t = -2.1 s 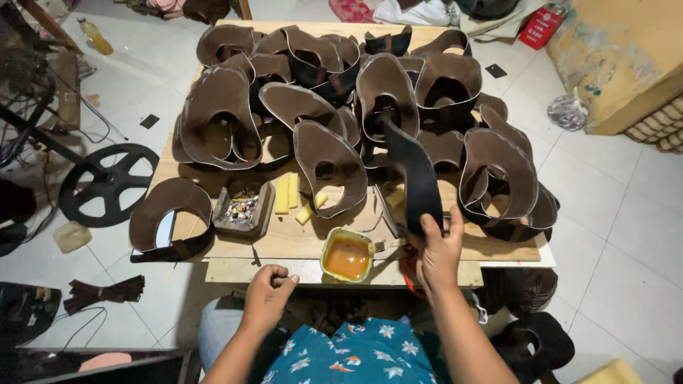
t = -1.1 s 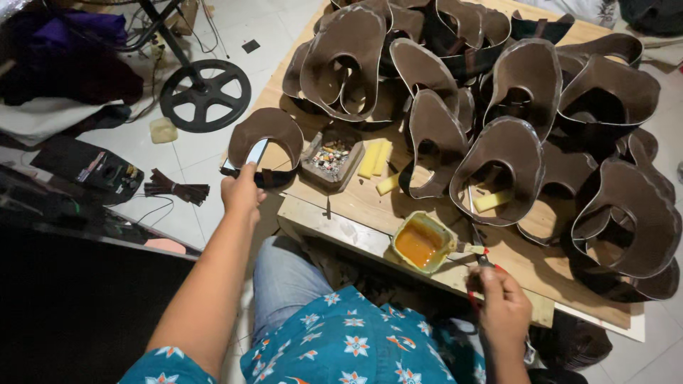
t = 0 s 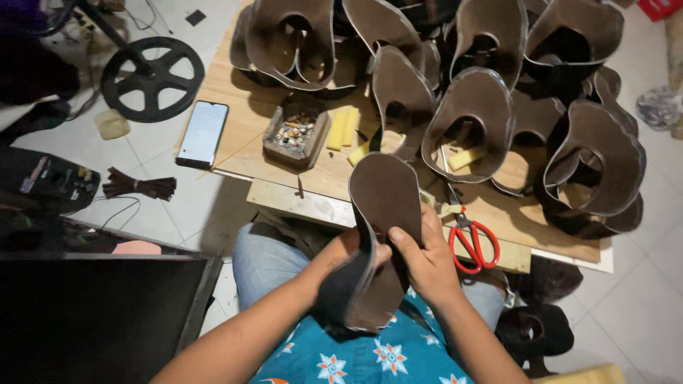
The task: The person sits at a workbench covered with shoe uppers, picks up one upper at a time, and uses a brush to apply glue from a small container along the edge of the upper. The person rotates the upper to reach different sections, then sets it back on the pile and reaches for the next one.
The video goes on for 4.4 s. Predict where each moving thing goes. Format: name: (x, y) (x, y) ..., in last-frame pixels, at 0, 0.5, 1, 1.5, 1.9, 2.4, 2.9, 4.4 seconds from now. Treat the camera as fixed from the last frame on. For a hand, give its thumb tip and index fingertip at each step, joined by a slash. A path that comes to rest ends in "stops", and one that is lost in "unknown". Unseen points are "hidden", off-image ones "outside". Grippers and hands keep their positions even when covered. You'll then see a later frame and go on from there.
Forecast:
brown-lined black shoe upper: (374, 243) (333, 234) (336, 235) (327, 238) (333, 229) (359, 233) (356, 241) (349, 213)
cream glue brush with red tip: (448, 209) (448, 210) (469, 208) (417, 210) (454, 219) (463, 216) (447, 211) (449, 225)
left hand: (384, 254)/(393, 238) (351, 216)/(361, 229) (356, 226)/(363, 233) (345, 226)/(342, 240) (357, 217)/(360, 238) (384, 218)/(392, 214) (382, 226)/(382, 244) (383, 222)/(369, 230)
right hand: (397, 236)/(401, 206) (453, 203)/(433, 209) (467, 199)/(453, 198) (406, 211)/(417, 197) (439, 223)/(437, 214) (441, 218)/(437, 210) (432, 212)/(432, 199) (432, 227)/(430, 218)

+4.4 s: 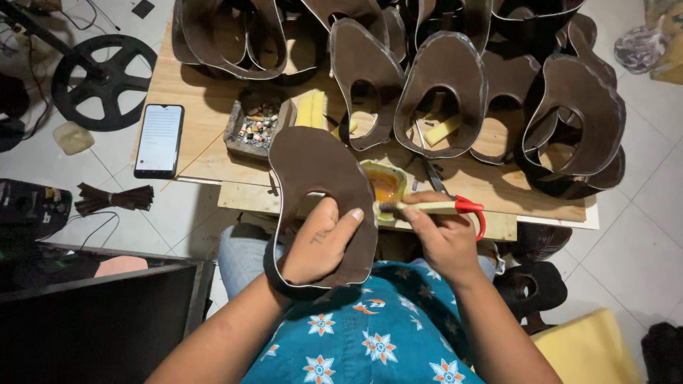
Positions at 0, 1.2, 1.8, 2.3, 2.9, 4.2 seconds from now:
brown-lined black shoe upper: (322, 209) (326, 201) (303, 206) (307, 207) (310, 214) (330, 248)
cream glue brush with red tip: (430, 207) (416, 207) (413, 206) (413, 217) (409, 198) (406, 221)
left hand: (359, 215)/(346, 225) (357, 207)/(360, 213) (328, 212)/(321, 192) (336, 209)/(332, 205) (336, 214)/(337, 203) (345, 210)/(350, 200)
right hand: (411, 214)/(408, 204) (400, 214)/(400, 200) (398, 212)/(399, 205) (392, 221)/(390, 212) (391, 205)/(396, 192) (389, 230)/(389, 223)

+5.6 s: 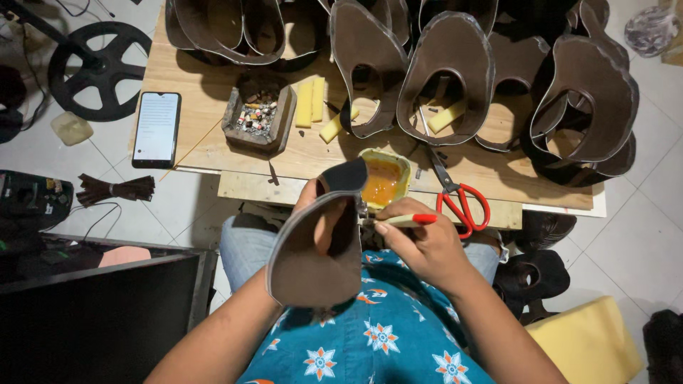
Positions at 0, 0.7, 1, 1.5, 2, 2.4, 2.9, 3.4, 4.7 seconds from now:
brown-lined black shoe upper: (319, 237) (302, 218) (312, 220) (325, 228) (307, 234) (305, 232) (336, 230) (320, 230) (352, 217)
cream glue brush with red tip: (400, 220) (399, 227) (394, 230) (396, 230) (396, 215) (391, 184) (409, 197) (405, 210) (409, 201)
left hand: (344, 202)/(344, 184) (356, 231)/(342, 197) (354, 231)/(349, 202) (347, 206)/(350, 189) (338, 205)/(332, 185) (333, 222)/(337, 214) (346, 193)/(349, 184) (349, 203)/(349, 187) (346, 195)/(356, 187)
right hand: (383, 230)/(384, 220) (382, 232)/(381, 216) (380, 234)/(376, 214) (380, 235)/(378, 218) (383, 219)/(383, 202) (382, 188)/(389, 179) (391, 206)/(392, 199) (386, 221)/(388, 212) (391, 207)/(393, 199)

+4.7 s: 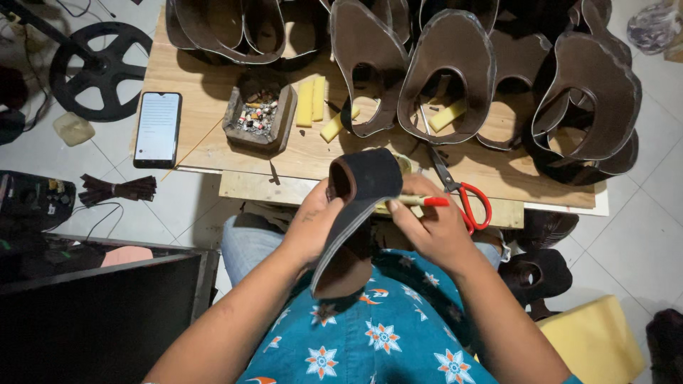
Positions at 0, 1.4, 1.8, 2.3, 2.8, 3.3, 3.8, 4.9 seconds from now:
brown-lined black shoe upper: (354, 217) (379, 185) (314, 217) (337, 216) (313, 238) (316, 238) (329, 235) (319, 224)
cream glue brush with red tip: (412, 201) (434, 194) (423, 190) (402, 217) (401, 180) (423, 185) (410, 193) (419, 194)
left hand: (349, 195)/(359, 186) (337, 190)/(353, 176) (322, 189)/(334, 184) (342, 191)/(331, 162) (324, 196)/(317, 175) (328, 197)/(321, 198) (331, 189)/(335, 188) (347, 210)/(337, 171)
right hand: (394, 207)/(396, 199) (398, 195)/(403, 176) (404, 195)/(403, 181) (384, 222)/(383, 211) (387, 185)/(393, 173) (404, 191)/(406, 184) (393, 204)/(393, 194) (397, 200)/(398, 192)

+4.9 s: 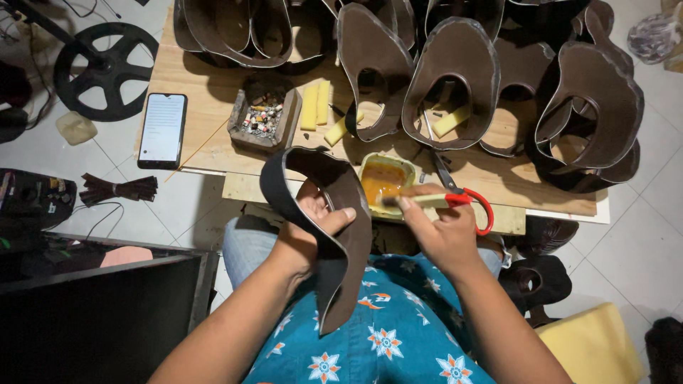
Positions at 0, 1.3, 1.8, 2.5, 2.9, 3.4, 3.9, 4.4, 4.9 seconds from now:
brown-lined black shoe upper: (324, 228) (344, 210) (327, 214) (296, 234) (310, 225) (314, 226) (312, 261) (305, 262) (293, 266)
cream glue brush with red tip: (425, 201) (435, 201) (437, 210) (406, 186) (437, 202) (431, 207) (442, 202) (437, 204) (447, 199)
left hand: (352, 215)/(343, 176) (356, 204)/(367, 197) (359, 209)/(364, 182) (337, 215)/(343, 217) (349, 217)/(359, 218) (358, 214)/(367, 215) (354, 228)/(356, 257) (339, 223)/(354, 243) (327, 206)/(337, 192)
right hand: (402, 206)/(404, 198) (417, 208)/(415, 199) (416, 214)/(415, 205) (393, 192)/(398, 182) (419, 209)/(415, 197) (412, 214)/(407, 206) (425, 207)/(420, 197) (421, 210)/(417, 199) (425, 201)/(421, 192)

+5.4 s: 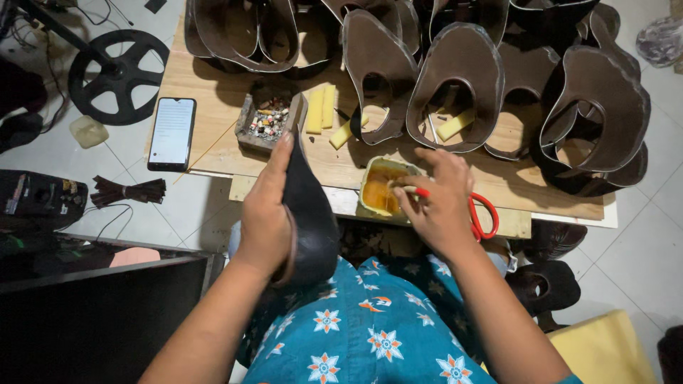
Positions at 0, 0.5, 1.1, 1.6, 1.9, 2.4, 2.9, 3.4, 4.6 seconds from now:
brown-lined black shoe upper: (302, 203) (315, 244) (315, 246) (322, 243) (328, 255) (323, 249) (318, 245) (333, 225) (325, 216)
cream glue brush with red tip: (410, 190) (456, 185) (446, 194) (441, 195) (434, 185) (436, 197) (442, 193) (432, 187) (423, 207)
left hand: (274, 189)/(285, 135) (340, 203)/(356, 201) (340, 205)/(359, 178) (341, 194)/(356, 162) (360, 224)/(369, 207) (349, 213)/(356, 196) (351, 225)/(353, 215) (359, 207)/(362, 196) (348, 189)/(349, 181)
right hand: (398, 194)/(401, 183) (436, 190)/(434, 177) (423, 198)/(419, 189) (418, 198)/(416, 189) (415, 189)/(413, 179) (410, 202)/(409, 192) (423, 194)/(422, 181) (408, 188)/(407, 180) (400, 210)/(398, 202)

